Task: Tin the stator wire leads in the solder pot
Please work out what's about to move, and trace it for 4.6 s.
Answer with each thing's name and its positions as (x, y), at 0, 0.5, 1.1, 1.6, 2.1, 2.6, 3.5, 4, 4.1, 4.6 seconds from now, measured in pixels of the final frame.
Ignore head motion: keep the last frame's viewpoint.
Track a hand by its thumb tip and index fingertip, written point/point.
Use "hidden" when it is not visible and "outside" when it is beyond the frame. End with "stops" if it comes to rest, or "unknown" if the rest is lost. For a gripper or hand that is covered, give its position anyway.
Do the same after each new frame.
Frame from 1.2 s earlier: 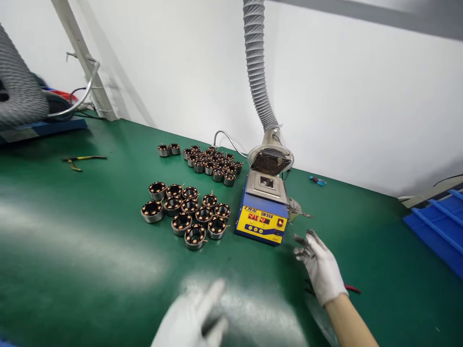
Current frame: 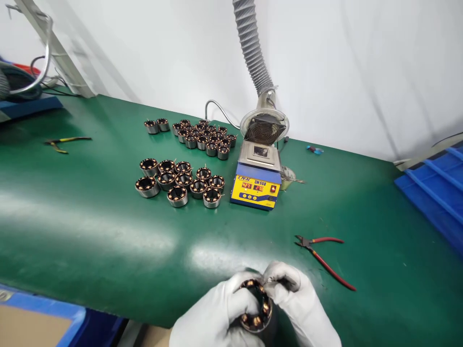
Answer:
copper-wound stator ring: (254, 307) (254, 305) (253, 283) (251, 279) (257, 275) (253, 287) (246, 281) stops
left hand: (262, 339)/(253, 333) (253, 315)/(259, 296) (262, 318)/(269, 265) (251, 252)/(252, 242) (248, 281)/(244, 241) (244, 242)/(240, 236) (236, 257)/(233, 255) (239, 252)/(241, 249) (240, 253)/(241, 252) (247, 257)/(247, 251)
right hand: (258, 288)/(263, 293) (273, 280)/(257, 269) (262, 272)/(249, 270) (260, 271)/(243, 266) (269, 260)/(246, 259) (262, 269)/(237, 271) (230, 284)/(246, 273) (233, 284)/(246, 275) (232, 285)/(245, 276) (233, 284)/(246, 271)

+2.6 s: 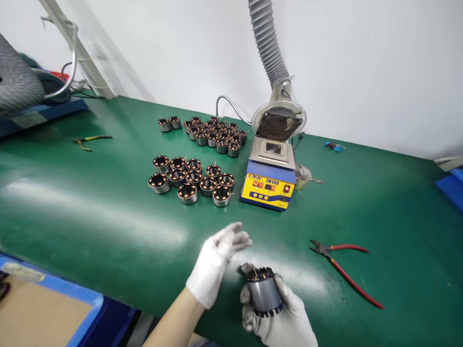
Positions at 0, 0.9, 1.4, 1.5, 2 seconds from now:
copper-wound stator ring: (263, 291) (256, 284) stops
left hand: (254, 244)/(251, 237) (246, 259)/(243, 256) (249, 254)/(252, 251) (251, 255)/(252, 253) (258, 260)/(258, 252)
right hand: (274, 274)/(247, 274) (240, 285)/(256, 275) (242, 285)/(256, 277) (242, 286)/(255, 278) (243, 285)/(256, 273)

